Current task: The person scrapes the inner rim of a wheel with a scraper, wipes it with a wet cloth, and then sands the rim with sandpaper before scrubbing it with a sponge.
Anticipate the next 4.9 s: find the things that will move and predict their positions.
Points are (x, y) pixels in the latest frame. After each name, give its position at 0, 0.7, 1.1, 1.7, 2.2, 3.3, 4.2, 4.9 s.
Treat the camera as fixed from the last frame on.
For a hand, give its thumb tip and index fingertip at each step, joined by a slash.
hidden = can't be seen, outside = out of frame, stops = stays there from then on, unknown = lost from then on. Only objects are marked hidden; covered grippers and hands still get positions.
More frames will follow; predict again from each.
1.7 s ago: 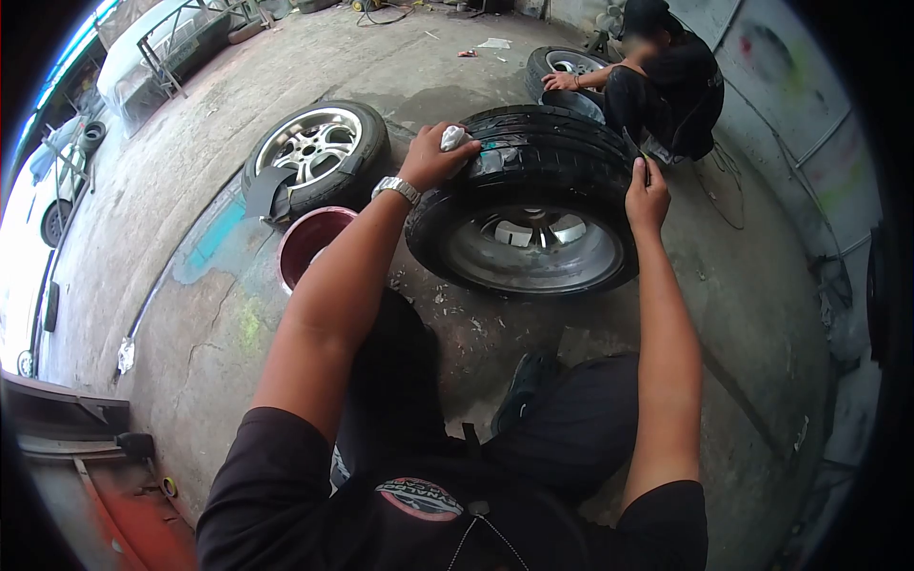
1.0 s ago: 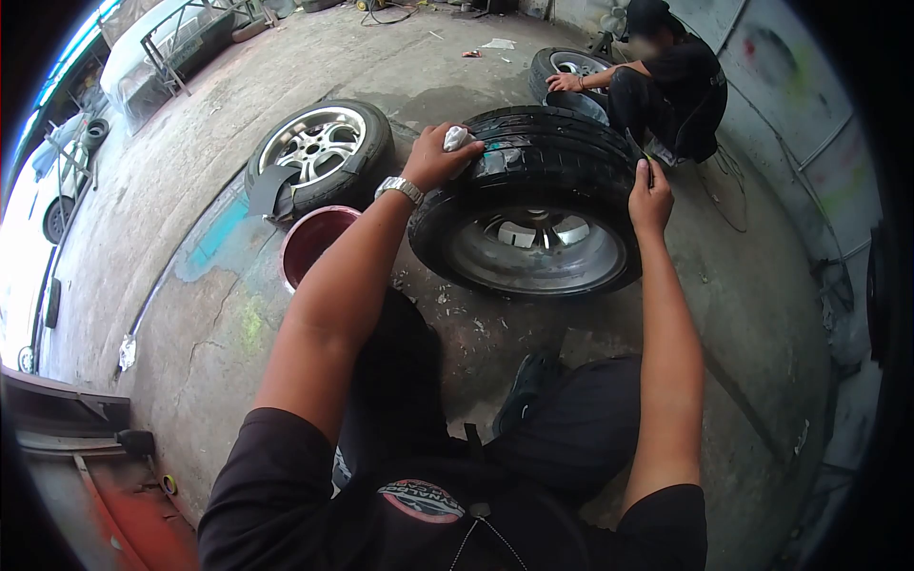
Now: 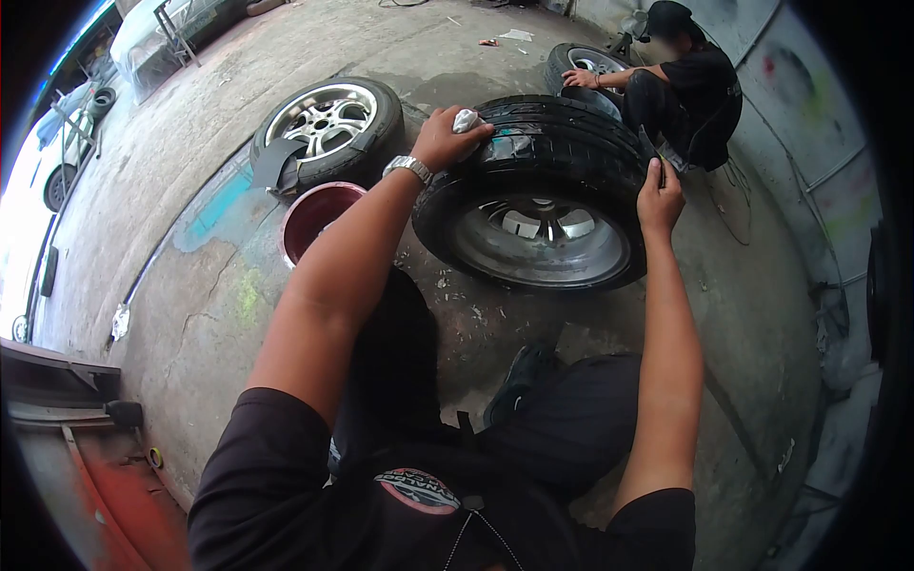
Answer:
white cloth: (464, 120) (462, 120) (516, 122) (524, 126) (522, 125) (519, 127) (529, 133) (524, 126)
dark sandpaper sheet: (651, 150) (619, 124) (603, 112) (598, 117) (594, 114) (617, 112) stops
left hand: (487, 130)/(472, 119) (486, 121)/(464, 121) (539, 118)/(543, 107) (553, 131)/(542, 126) (549, 128)/(542, 127) (551, 132)/(547, 126) (558, 148)/(548, 134) (556, 130)/(548, 122)
right hand: (654, 159)/(658, 155) (639, 130)/(626, 117) (627, 125)/(579, 114) (623, 122)/(574, 119) (622, 122)/(578, 115) (640, 120)/(594, 104) (632, 119)/(581, 112) (633, 116)/(587, 103)

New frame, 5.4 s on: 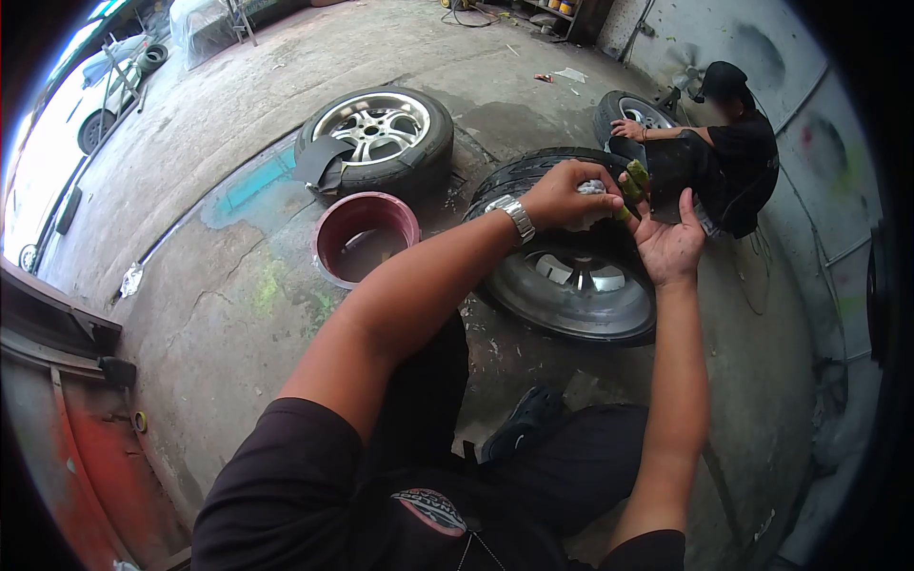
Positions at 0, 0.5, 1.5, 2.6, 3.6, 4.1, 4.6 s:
white cloth: (591, 188) (591, 187) (362, 224) hidden (659, 211) (606, 200) (609, 207)
dark sandpaper sheet: (670, 178) (659, 183) (687, 173) hidden (708, 237) (607, 311) hidden
black tire with grey inner rim: (566, 253) (566, 253) (543, 239) (579, 227) (628, 278) (613, 256) (627, 249)
left hand: (622, 207)/(612, 204) (609, 214)/(606, 181) (377, 235)/(374, 236) (567, 276)/(574, 275) (651, 202)/(664, 187) (632, 218)/(624, 191) (656, 227)/(635, 198)
right hand: (692, 190)/(657, 165) (667, 186)/(667, 179) (675, 167)/(679, 161) (626, 126)/(625, 115) (721, 241)/(725, 218) (609, 318)/(611, 305) (558, 321)/(559, 304)

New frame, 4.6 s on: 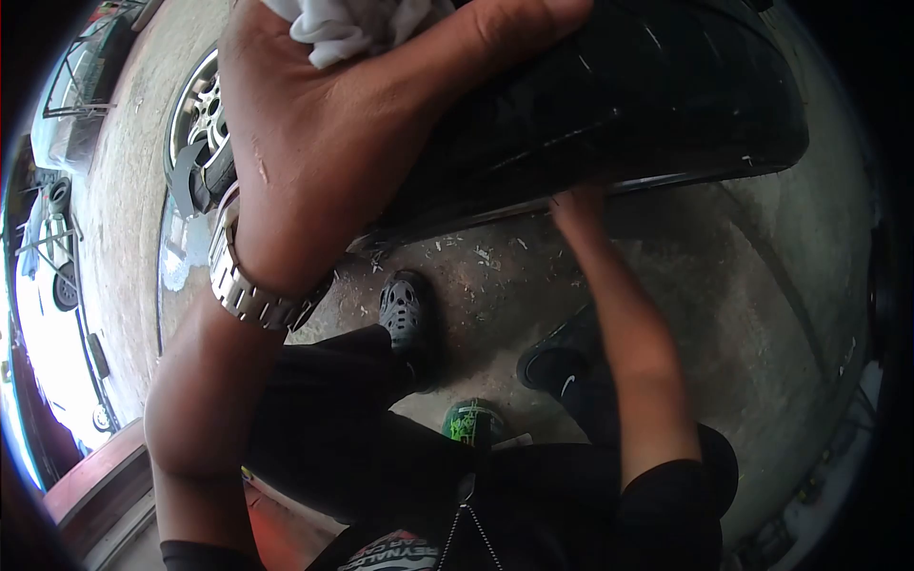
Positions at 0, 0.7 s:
white cloth: (357, 24) (288, 132)
black tire with grey inner rim: (571, 100) (571, 135)
left hand: outside (425, 103)/(346, 32)
right hand: (545, 194)/(536, 168) (519, 196)/(508, 172)

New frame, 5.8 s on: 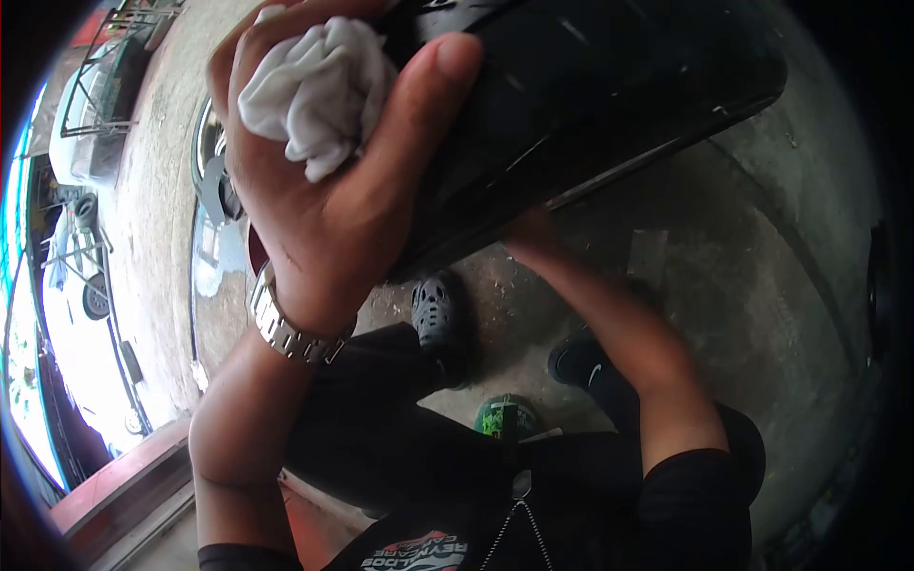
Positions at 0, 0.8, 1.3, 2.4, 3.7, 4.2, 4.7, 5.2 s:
white cloth: hidden (316, 86) (309, 88) hidden outside outside outside outside
black tire with grey inner rim: hidden (569, 123) (540, 130) (546, 132) (678, 116) (696, 109) (687, 106) (678, 106)
right hand: (533, 188)/(525, 170) (526, 190)/(521, 170) (519, 188)/(513, 171) (581, 172)/(571, 151) (574, 162)/(575, 144) (578, 177)/(571, 156) (567, 189)/(568, 166) (564, 189)/(566, 172)

